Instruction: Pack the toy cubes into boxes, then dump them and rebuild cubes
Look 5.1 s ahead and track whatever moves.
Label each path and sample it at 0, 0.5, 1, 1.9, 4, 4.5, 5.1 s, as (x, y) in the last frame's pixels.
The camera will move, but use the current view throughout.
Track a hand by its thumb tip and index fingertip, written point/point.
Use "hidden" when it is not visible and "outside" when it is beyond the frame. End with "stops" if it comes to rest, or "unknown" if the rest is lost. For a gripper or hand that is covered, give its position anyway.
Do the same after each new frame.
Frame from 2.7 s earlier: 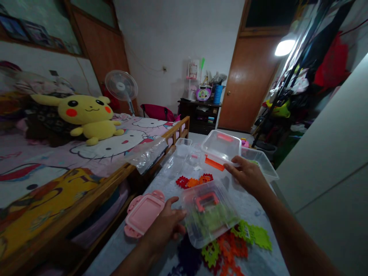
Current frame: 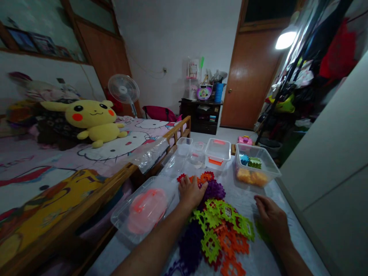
left hand: (206, 184)/(196, 177) (208, 181)/(204, 173) (185, 168)/(182, 163) (203, 165)/(200, 161) (188, 155)/(185, 152) (187, 150)/(185, 146) (188, 150)/(186, 146)

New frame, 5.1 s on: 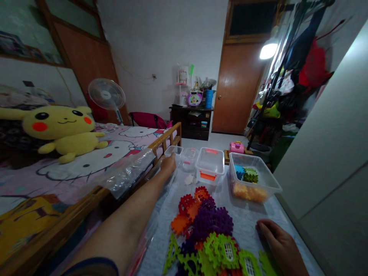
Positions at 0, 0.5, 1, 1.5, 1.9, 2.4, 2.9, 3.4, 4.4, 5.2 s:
large clear plastic box: (253, 178) (253, 178) (253, 178) (253, 178) (254, 177) (260, 180) (271, 196) (251, 192) (219, 217) (252, 201)
bunch of blue, green and yellow toy pieces: (248, 182) (248, 182) (248, 182) (248, 182) (250, 182) (254, 183) (261, 201) (253, 195) (217, 217) (203, 223)
left hand: (177, 161)/(174, 158) (179, 160)/(176, 156) (196, 162)/(197, 155) (236, 186)/(242, 177) (244, 188)/(243, 183) (245, 193)/(242, 190) (250, 220)/(247, 219) (205, 256)/(200, 219) outside/(192, 218) (207, 262)/(188, 215)
right hand: (258, 223)/(256, 226) (258, 224)/(256, 226) (258, 223)/(256, 226) (259, 223)/(256, 225) (259, 222)/(255, 225) (275, 218)/(268, 215) (307, 227)/(276, 210) (268, 235)/(283, 204) (229, 260)/(256, 241) (241, 250)/(284, 225)

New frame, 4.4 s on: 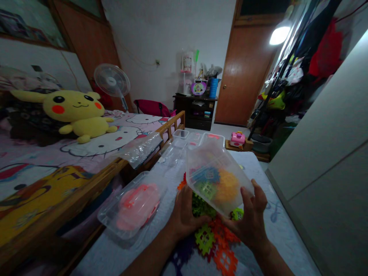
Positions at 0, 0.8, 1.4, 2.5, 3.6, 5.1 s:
large clear plastic box: (217, 178) (244, 168) (255, 166) (249, 157) (246, 150) (247, 149)
bunch of blue, green and yellow toy pieces: (216, 184) (203, 189) stops
left hand: (210, 219)/(195, 182) (206, 210)/(193, 181) (196, 197)/(190, 182) (195, 199)/(192, 189) (194, 200)/(193, 191) (193, 202)/(192, 192)
right hand: (223, 208)/(243, 189) (232, 202)/(266, 182) (261, 188)/(277, 181) (262, 157)/(263, 161) (258, 153)/(257, 155) (219, 152)/(220, 146)

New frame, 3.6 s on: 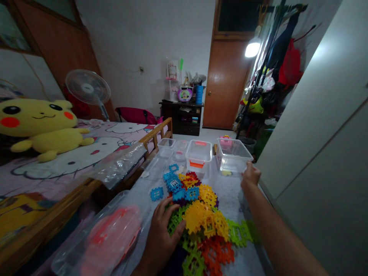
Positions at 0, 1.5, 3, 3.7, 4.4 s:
pile of colorful toy cube pieces: (201, 223) (201, 223) (201, 223) (188, 233) (184, 238)
left hand: (181, 219)/(180, 208) (181, 222)/(180, 210) (181, 221)/(177, 205) (181, 218)/(175, 201) (192, 275)/(180, 212)
right hand: (244, 158)/(243, 160) (208, 160)/(208, 153) (228, 160)/(233, 152) (200, 219)/(205, 186) (208, 233)/(206, 203)

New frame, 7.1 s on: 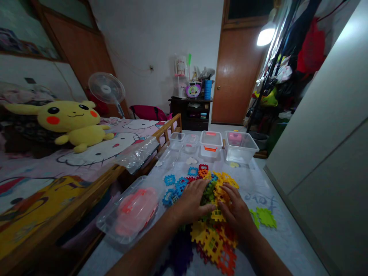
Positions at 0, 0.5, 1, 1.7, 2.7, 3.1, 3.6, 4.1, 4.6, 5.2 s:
pile of colorful toy cube pieces: (205, 212) (202, 211) (202, 211) (204, 210) (202, 209) (202, 206) (202, 206) (203, 207) (202, 210) (204, 214)
left hand: (215, 208)/(211, 182) (189, 260)/(192, 226) (198, 250)/(197, 209) (206, 229)/(209, 197) (191, 174)/(185, 169) (185, 169)/(177, 169) (188, 174)/(182, 171) (201, 174)/(194, 169) (207, 182)/(203, 169) (203, 195)/(204, 182)
right hand: (220, 201)/(220, 188) (223, 185)/(223, 177) (202, 184)/(207, 169) (207, 185)/(207, 173) (221, 233)/(224, 189) (221, 222)/(224, 187) (220, 218)/(225, 183) (219, 211)/(225, 180) (212, 206)/(218, 176) (212, 200)/(206, 181)

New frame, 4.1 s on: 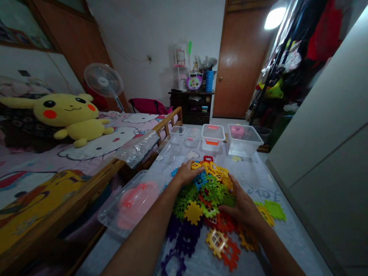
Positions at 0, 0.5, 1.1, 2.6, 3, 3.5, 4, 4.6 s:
pile of colorful toy cube pieces: (205, 201) (204, 204) (207, 209) (202, 210) (202, 209) (204, 212) stops
left hand: (203, 168)/(196, 163) (209, 177)/(206, 163) (206, 190)/(206, 177) (196, 230)/(191, 200) (190, 225)/(193, 202) (208, 262)/(212, 234) (203, 255)/(208, 231) (208, 252)/(202, 216)
right hand: (221, 206)/(228, 175) (215, 200)/(221, 171) (215, 195)/(209, 175) (194, 194)/(180, 188) (200, 160)/(198, 157) (201, 177)/(197, 170) (196, 191)/(191, 174) (208, 195)/(201, 171)

